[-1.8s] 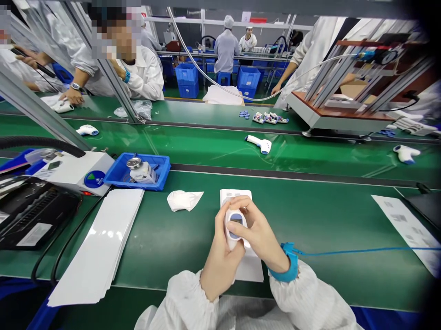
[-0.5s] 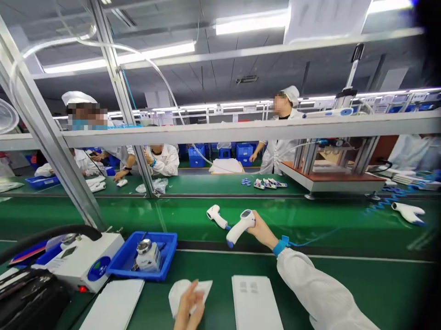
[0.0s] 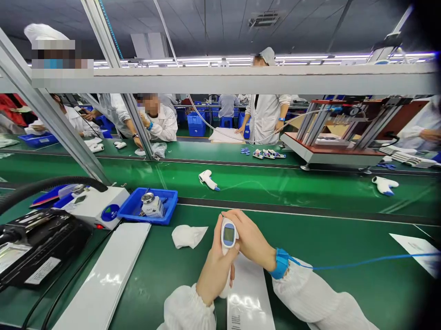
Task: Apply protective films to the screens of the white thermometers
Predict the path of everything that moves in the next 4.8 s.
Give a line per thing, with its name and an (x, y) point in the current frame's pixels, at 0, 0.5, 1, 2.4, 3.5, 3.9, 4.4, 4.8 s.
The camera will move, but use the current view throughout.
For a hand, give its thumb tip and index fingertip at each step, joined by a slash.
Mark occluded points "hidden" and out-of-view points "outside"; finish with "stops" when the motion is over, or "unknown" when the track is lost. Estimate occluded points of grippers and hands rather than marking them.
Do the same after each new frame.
white and blue infrared thermometer: (229, 240) (217, 266) (224, 270) (227, 288) (225, 273) (234, 271) (244, 277) (245, 277)
small clear protective film: hidden (236, 322) (236, 322) hidden (236, 325) (243, 313) (245, 265) (245, 265)
left hand: (238, 239)/(218, 218) (227, 262)/(214, 238) (234, 269)/(222, 245) (231, 296)/(226, 258) (234, 279)/(224, 246) (243, 275)/(230, 245) (255, 281)/(237, 249) (255, 285)/(238, 249)
right hand: (233, 233)/(220, 216) (243, 288)/(240, 297) (239, 310)/(235, 317) (239, 310)/(236, 314) (242, 317)/(240, 324) outside (250, 260)/(248, 263) (250, 257)/(249, 261)

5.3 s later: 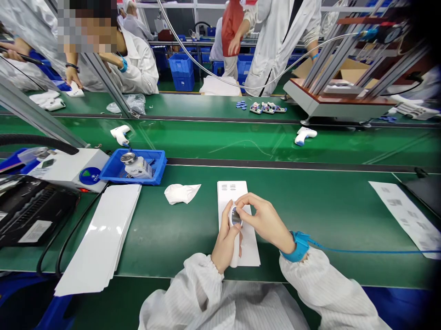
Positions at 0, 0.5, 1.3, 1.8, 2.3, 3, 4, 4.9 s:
left hand: (237, 220)/(227, 203) (237, 222)/(228, 203) (243, 236)/(230, 202) (243, 234)/(229, 201) (238, 219)/(228, 202) stops
right hand: (241, 209)/(240, 212) (238, 213)/(238, 213) (237, 214)/(238, 213) (237, 213)/(238, 212) (237, 214)/(237, 212) (239, 200)/(239, 202) (240, 209)/(240, 206) (240, 208)/(241, 206)

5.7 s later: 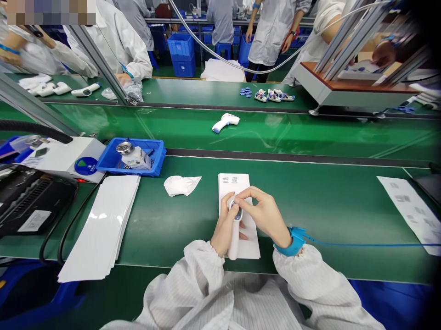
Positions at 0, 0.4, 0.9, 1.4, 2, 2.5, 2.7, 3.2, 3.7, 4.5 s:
white and blue infrared thermometer: (235, 221) (229, 217) (196, 197) (183, 193) (214, 183) (208, 182) (207, 183) (203, 183) (213, 201) (216, 202)
white and blue infrared thermometer: (225, 121) (225, 121) (210, 117) (237, 132) (292, 189) stops
left hand: (236, 204)/(235, 194) (229, 199)/(233, 191) (193, 192)/(199, 185) (176, 184)/(179, 173) (212, 173)/(207, 157) (210, 185)/(202, 164) (209, 185)/(202, 166) (202, 181)/(196, 163) (221, 198)/(205, 166) (225, 210)/(218, 175)
right hand: (238, 198)/(238, 203) (231, 183)/(231, 192) (195, 127)/(198, 126) (239, 142)/(241, 136) (251, 182)/(249, 176) (223, 186)/(223, 190) (223, 189)/(223, 194) (216, 191)/(221, 178) (217, 185)/(215, 170) (215, 199)/(206, 181)

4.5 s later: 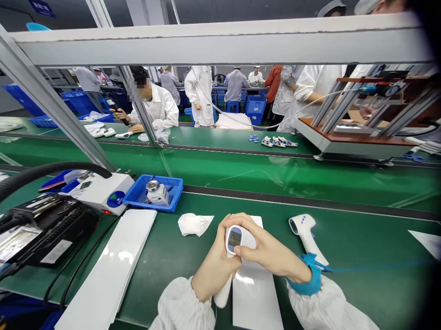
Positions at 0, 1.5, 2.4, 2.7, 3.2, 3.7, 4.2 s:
white and blue infrared thermometer: (234, 247) (229, 163) stops
white and blue infrared thermometer: (307, 238) (250, 237) (247, 261) (241, 250) stops
small clear protective film: hidden hidden (248, 221) (248, 221) (248, 219) (248, 219) (253, 250)
left hand: (243, 258)/(234, 217) (261, 233)/(234, 208) (254, 248)/(236, 228) (249, 242)/(235, 222) stops
right hand: (234, 244)/(225, 224) (254, 249)/(245, 239) (253, 221)/(251, 220) (252, 219)/(248, 219) (251, 216)/(247, 219) (249, 215)/(246, 218) (257, 253)/(258, 259)

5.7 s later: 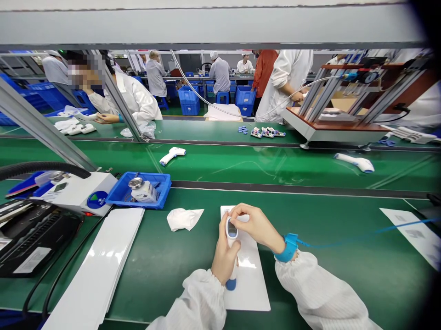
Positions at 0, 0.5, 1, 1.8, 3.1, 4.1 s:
right hand: (234, 220)/(234, 223) (234, 220)/(233, 223) (233, 219)/(233, 222) (235, 219)/(239, 224) (230, 216)/(221, 213) (231, 217)/(225, 217)

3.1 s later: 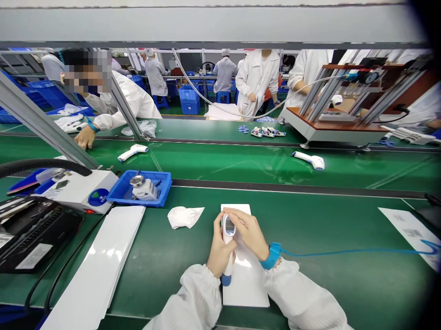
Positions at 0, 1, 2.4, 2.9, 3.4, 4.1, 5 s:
white and blue infrared thermometer: (228, 238) (229, 241) (227, 143) stops
white and blue infrared thermometer: (311, 160) (311, 160) (270, 152) (240, 219) (229, 243) (217, 223) (217, 221)
right hand: (231, 214)/(222, 211) (232, 215)/(225, 214) (270, 155)/(273, 154) (230, 220)/(223, 207) (235, 231)/(227, 211) (234, 208)/(231, 209) (230, 213)/(228, 216)

